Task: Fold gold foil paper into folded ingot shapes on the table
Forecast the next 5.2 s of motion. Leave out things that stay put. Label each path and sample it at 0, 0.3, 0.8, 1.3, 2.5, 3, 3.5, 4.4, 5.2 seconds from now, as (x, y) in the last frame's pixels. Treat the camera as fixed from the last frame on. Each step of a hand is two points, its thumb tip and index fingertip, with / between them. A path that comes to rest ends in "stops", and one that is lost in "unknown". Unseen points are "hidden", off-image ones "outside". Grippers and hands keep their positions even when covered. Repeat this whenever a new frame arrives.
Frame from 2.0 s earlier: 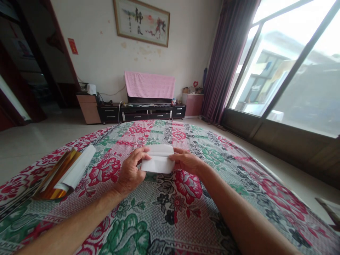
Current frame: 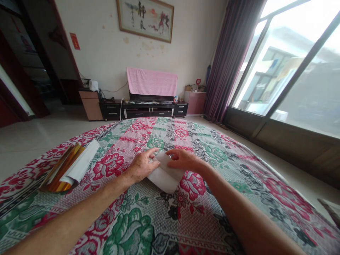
gold foil paper sheet with white back: (166, 173) (167, 172) (166, 173) (170, 171) (171, 169) (171, 171) (169, 170) (168, 162) (166, 162)
left hand: (159, 163)/(159, 149) (159, 161)/(161, 154) (157, 162)/(162, 157) (168, 188)/(171, 168) (165, 178)/(171, 174) (172, 188)/(170, 176) unknown
right hand: (170, 164)/(165, 156) (171, 161)/(167, 153) (171, 161)/(166, 153) (172, 160)/(167, 153) (174, 160)/(167, 154) (175, 160)/(168, 154) (176, 162)/(170, 157) (178, 166)/(170, 155) (182, 155)/(170, 152)

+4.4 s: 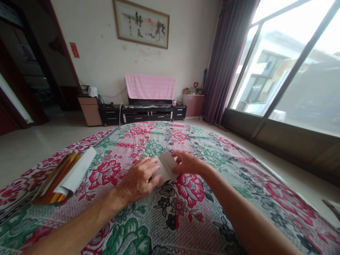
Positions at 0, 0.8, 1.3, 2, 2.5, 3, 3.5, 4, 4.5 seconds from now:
gold foil paper sheet with white back: (165, 168) (164, 168) (163, 172) (163, 173) (164, 174) (164, 174) (163, 175) (161, 174) (160, 175)
left hand: (159, 175)/(162, 167) (153, 180)/(165, 181) (148, 176)/(161, 178) (152, 177)/(162, 176) (153, 178)/(163, 178) (153, 179)/(163, 179) (153, 177)/(163, 179) (152, 176)/(157, 176) (147, 180)/(151, 178)
right hand: (175, 171)/(168, 160) (179, 160)/(167, 157) unknown

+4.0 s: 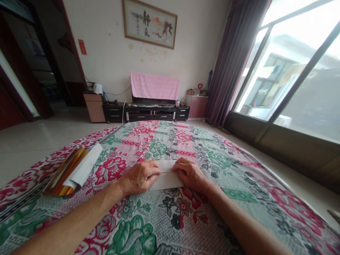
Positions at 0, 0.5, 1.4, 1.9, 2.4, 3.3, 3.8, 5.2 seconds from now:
left hand: (157, 175)/(162, 176) (152, 179)/(156, 177) (155, 182)/(155, 179) (156, 171)/(152, 180) (156, 171)/(152, 178) (156, 169)/(157, 172) (155, 169)/(157, 161) (161, 177)/(167, 180)
right hand: (180, 171)/(172, 172) (181, 185)/(175, 175) (185, 182)/(175, 176) (179, 168)/(175, 174) (179, 170)/(177, 175) (178, 168)/(176, 171) (178, 168)/(177, 166) (181, 166)/(182, 171)

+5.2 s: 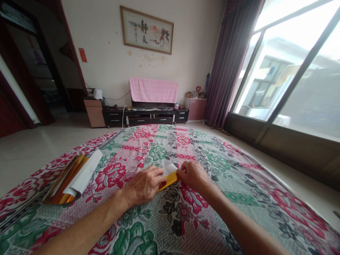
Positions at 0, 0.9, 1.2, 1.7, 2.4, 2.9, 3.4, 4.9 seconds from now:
gold foil paper sheet with white back: (167, 176) (169, 181) (169, 186) stops
left hand: (161, 182)/(167, 184) (170, 192)/(171, 193) (166, 186)/(167, 190) (161, 185)/(167, 185) (161, 186)/(167, 184) (160, 186)/(167, 183) (160, 187)/(166, 182) (166, 192)/(170, 175)
right hand: (181, 170)/(182, 175) (176, 173)/(173, 174) (174, 176)/(174, 176) (173, 179)/(173, 177) stops

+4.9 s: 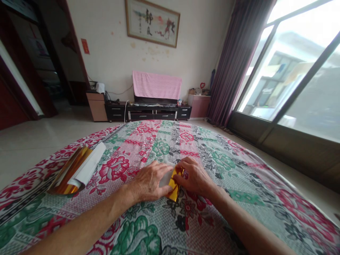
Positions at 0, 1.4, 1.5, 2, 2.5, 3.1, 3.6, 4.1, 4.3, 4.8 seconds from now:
left hand: (170, 188)/(174, 171) (175, 191)/(179, 192) (174, 192)/(178, 194) (172, 195)/(177, 196) (171, 195)/(177, 196) (171, 195)/(178, 196) (171, 195)/(179, 196) (171, 195)/(178, 197) (171, 195)/(178, 196) (173, 200)/(180, 201)
right hand: (177, 176)/(177, 172) (179, 176)/(178, 170) (179, 176)/(178, 170) (178, 178)/(178, 170) (182, 171)/(178, 168) (186, 165)/(178, 169) (181, 174)/(178, 169) (184, 166)/(178, 169) (180, 172)/(179, 169) (178, 174)/(179, 169)

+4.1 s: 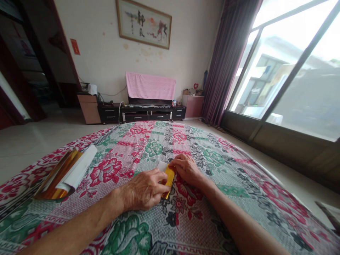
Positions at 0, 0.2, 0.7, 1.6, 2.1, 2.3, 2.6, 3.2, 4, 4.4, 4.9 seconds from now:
left hand: (162, 193)/(169, 194) (162, 193)/(169, 194) (164, 197)/(171, 198) (162, 200)/(164, 205) unknown
right hand: (176, 165)/(170, 167) (171, 171)/(171, 168) (170, 173)/(171, 168) (170, 173)/(171, 168) (170, 174)/(171, 168) (169, 174)/(171, 169) (169, 173)/(172, 168) (175, 169)/(171, 166) (172, 195)/(163, 199) (171, 195)/(163, 197) (171, 196)/(165, 200)

